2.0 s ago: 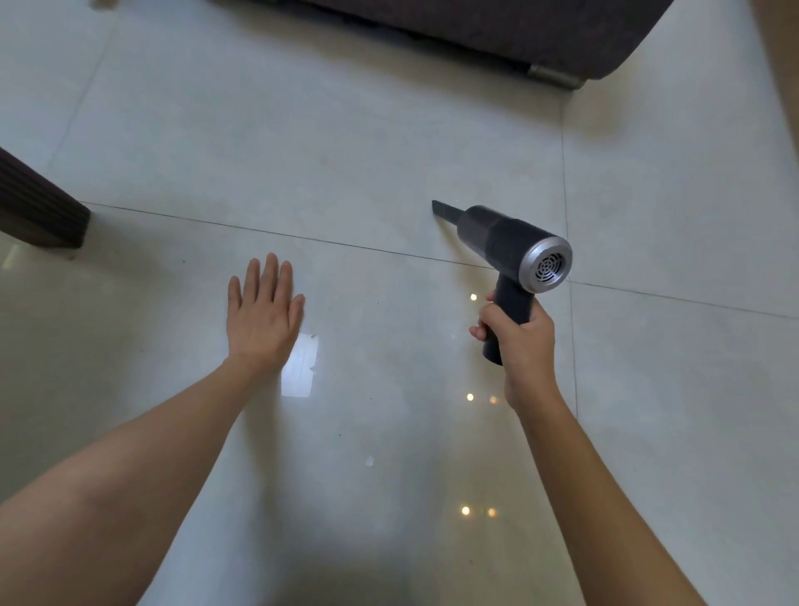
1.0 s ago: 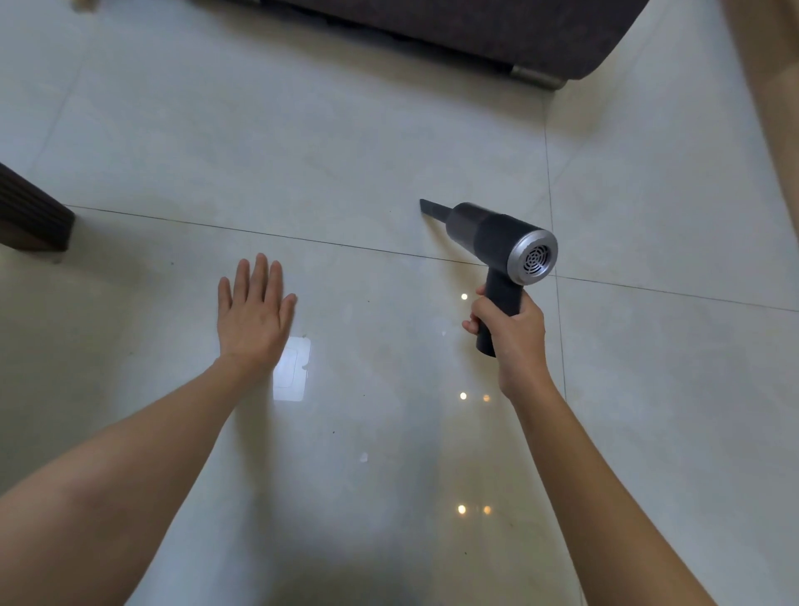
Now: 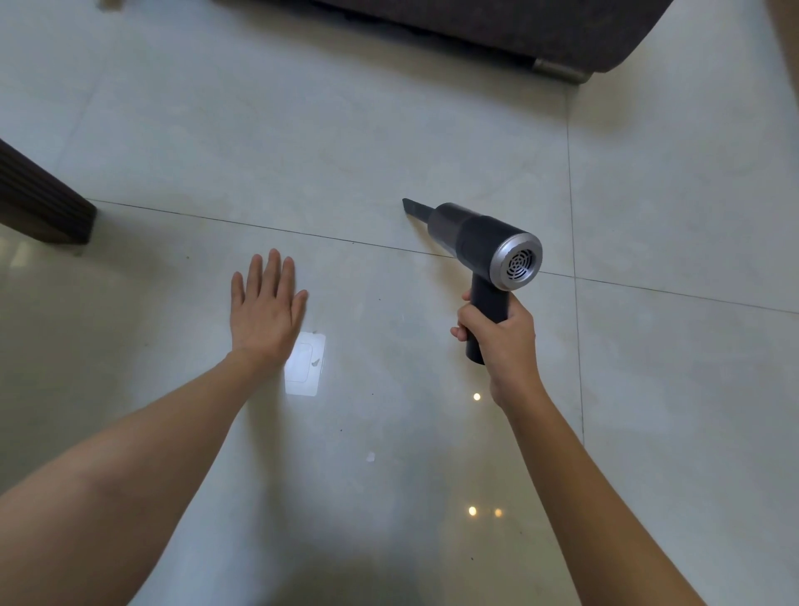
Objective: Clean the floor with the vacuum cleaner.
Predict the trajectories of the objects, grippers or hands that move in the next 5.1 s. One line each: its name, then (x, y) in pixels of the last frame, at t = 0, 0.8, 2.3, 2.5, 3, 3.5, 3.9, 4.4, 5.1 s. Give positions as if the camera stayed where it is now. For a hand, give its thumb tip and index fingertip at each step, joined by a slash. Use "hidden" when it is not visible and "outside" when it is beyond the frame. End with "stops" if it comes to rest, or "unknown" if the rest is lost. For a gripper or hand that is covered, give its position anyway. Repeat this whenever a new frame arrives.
black handheld vacuum cleaner: (481, 244) (435, 280) (405, 444) (408, 462) (411, 466) (464, 471) (529, 465) (541, 461) (532, 455)
left hand: (298, 292)/(282, 258) (298, 291)/(282, 258) (279, 434)/(270, 390) (284, 439)/(273, 394) (291, 432)/(283, 391) (303, 442)/(298, 395) stops
right hand: (463, 313)/(467, 300) (431, 352)/(431, 340) (400, 533)/(400, 522) (404, 551)/(402, 540) (405, 556)/(405, 544) (445, 556)/(449, 546) (490, 538)/(500, 531) (506, 535)/(514, 527) (499, 527)/(506, 519)

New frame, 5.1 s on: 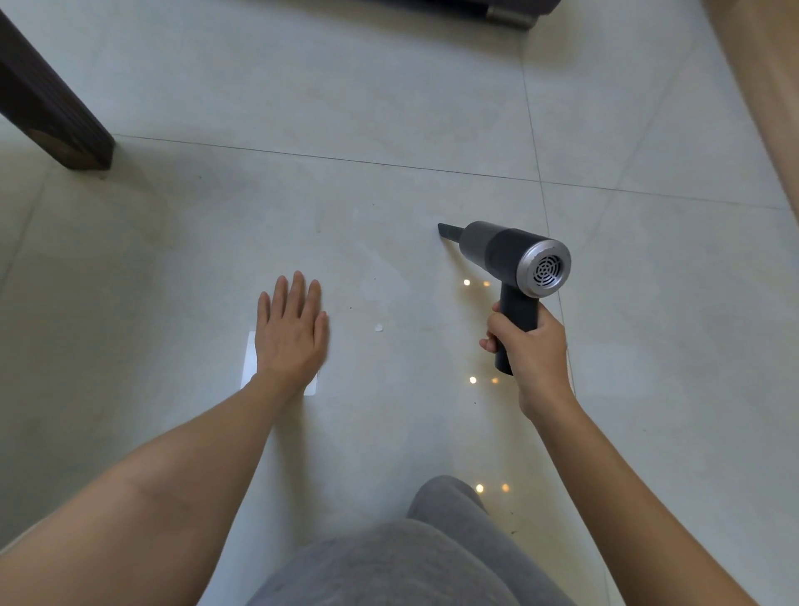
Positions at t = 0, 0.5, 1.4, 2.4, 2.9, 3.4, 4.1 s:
black handheld vacuum cleaner: (509, 255) (450, 303) (459, 313) (490, 331) (468, 368) (488, 374) (470, 387)
left hand: (318, 314)/(310, 283) (317, 315)/(310, 283) (317, 322)/(309, 291) (321, 329)/(316, 295) (323, 340)/(318, 306) stops
right hand: (490, 322)/(494, 313) (448, 378)/(448, 370) (460, 391)/(459, 381) (486, 416)/(483, 400) (479, 454)/(476, 439) (491, 463)/(486, 446) (478, 473)/(475, 456)

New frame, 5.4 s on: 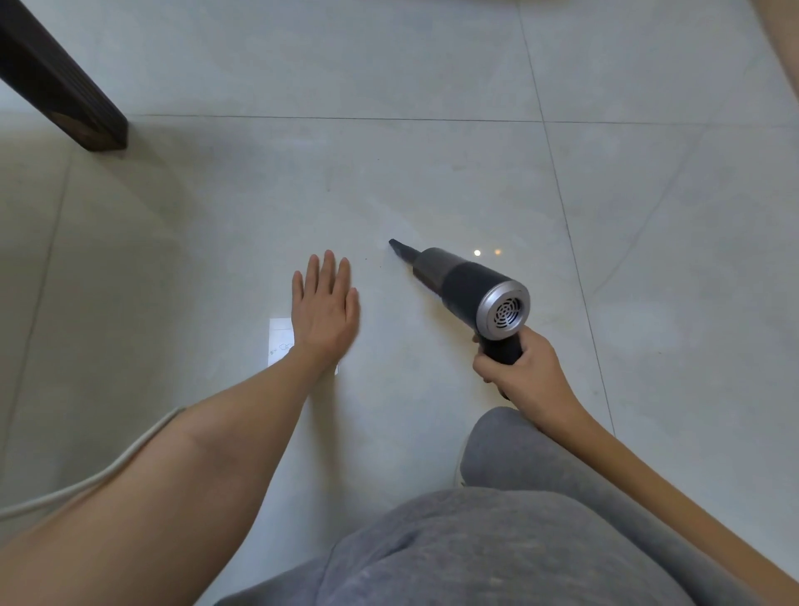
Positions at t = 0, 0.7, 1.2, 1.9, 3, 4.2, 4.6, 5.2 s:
black handheld vacuum cleaner: (467, 289) (557, 318) (545, 333) (583, 310) (584, 297) (557, 298) (611, 349) (620, 414)
left hand: (348, 289)/(339, 259) (403, 302)/(398, 271) (407, 303)/(401, 272) (409, 304)/(403, 273) (408, 304)/(403, 273) (409, 316)/(403, 281) (430, 328)/(420, 292) (445, 380)/(431, 343)
right hand: (476, 364)/(483, 352) (552, 394)/(556, 383) (546, 406)/(555, 396) (568, 383)/(576, 375) (566, 368)/(569, 354) (548, 376)/(549, 360) (602, 424)/(602, 410) (621, 496)/(622, 481)

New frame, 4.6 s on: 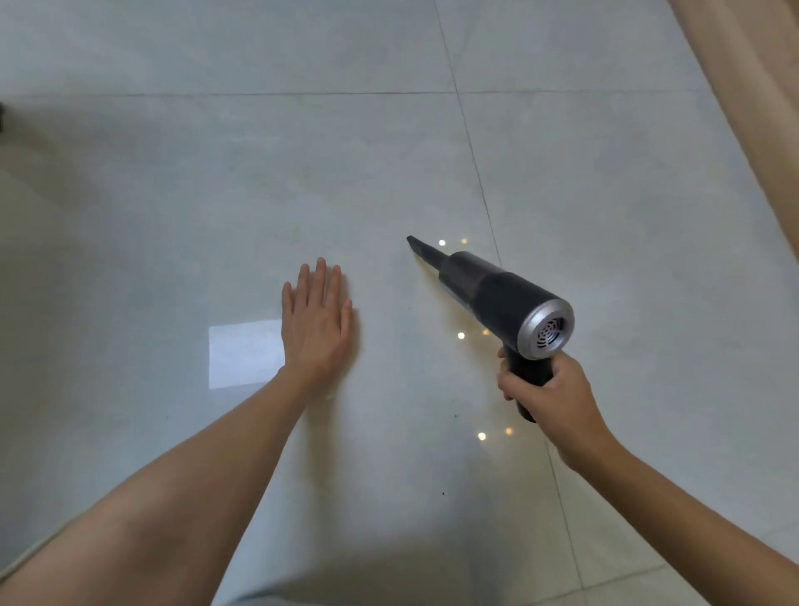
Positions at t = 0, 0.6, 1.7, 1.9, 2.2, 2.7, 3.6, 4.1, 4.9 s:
black handheld vacuum cleaner: (503, 302) (515, 366) (542, 356) (508, 323) (468, 291) (469, 300) (325, 263) (353, 270) (303, 240)
left hand: (342, 302)/(331, 266) (360, 353)/(344, 318) (374, 351)/(361, 316) (363, 345)/(347, 311) (344, 342)/(328, 307) (334, 345)/(317, 311) (263, 331)/(245, 299) (271, 306)/(254, 273) (237, 290)/(219, 259)
right hand: (499, 377)/(498, 363) (521, 447)/(521, 432) (538, 437)/(537, 421) (511, 405)/(508, 388) (476, 372)/(473, 356) (471, 378)/(475, 367) (352, 338)/(351, 325) (372, 345)/(373, 333) (324, 316)/(330, 305)

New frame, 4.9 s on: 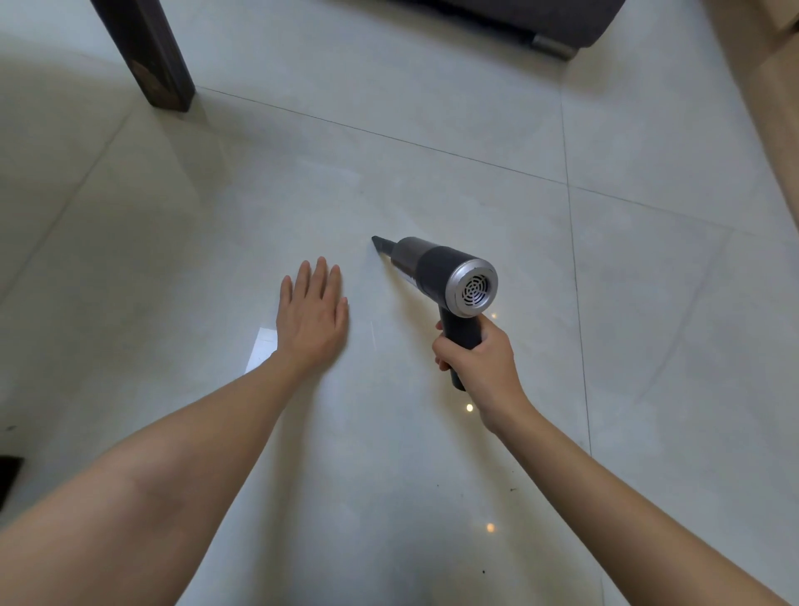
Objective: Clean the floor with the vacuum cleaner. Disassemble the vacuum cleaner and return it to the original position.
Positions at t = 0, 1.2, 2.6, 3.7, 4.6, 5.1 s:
black handheld vacuum cleaner: (439, 272) (442, 179) outside hidden hidden hidden
left hand: (339, 298)/(331, 266) (338, 268)/(336, 238) (470, 161)/(442, 101) unknown
right hand: (439, 347)/(441, 337) (429, 241)/(436, 238) outside unknown

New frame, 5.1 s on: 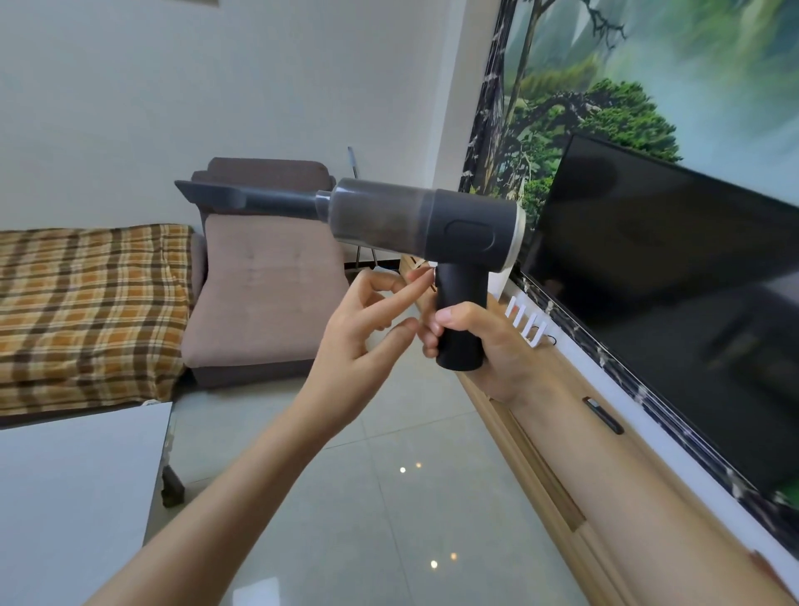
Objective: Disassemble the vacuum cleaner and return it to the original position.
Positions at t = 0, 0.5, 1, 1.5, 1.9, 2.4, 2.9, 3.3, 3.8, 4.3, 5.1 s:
black handheld vacuum cleaner: (447, 226) (447, 235) (440, 236) (453, 246) (480, 254) (568, 277) outside outside outside outside outside
left hand: (415, 316)/(432, 266) (410, 330)/(438, 283) (405, 340)/(433, 286) (405, 344)/(430, 286) (380, 324)/(396, 288) (431, 299)/(451, 273) (600, 405)/(626, 378) outside outside outside outside
right hand: (439, 317)/(433, 324) (433, 323)/(428, 331) (425, 325)/(429, 336) (443, 330)/(448, 348) (466, 329)/(439, 316) (545, 354)/(532, 353) (763, 512)/(724, 467) outside outside outside outside

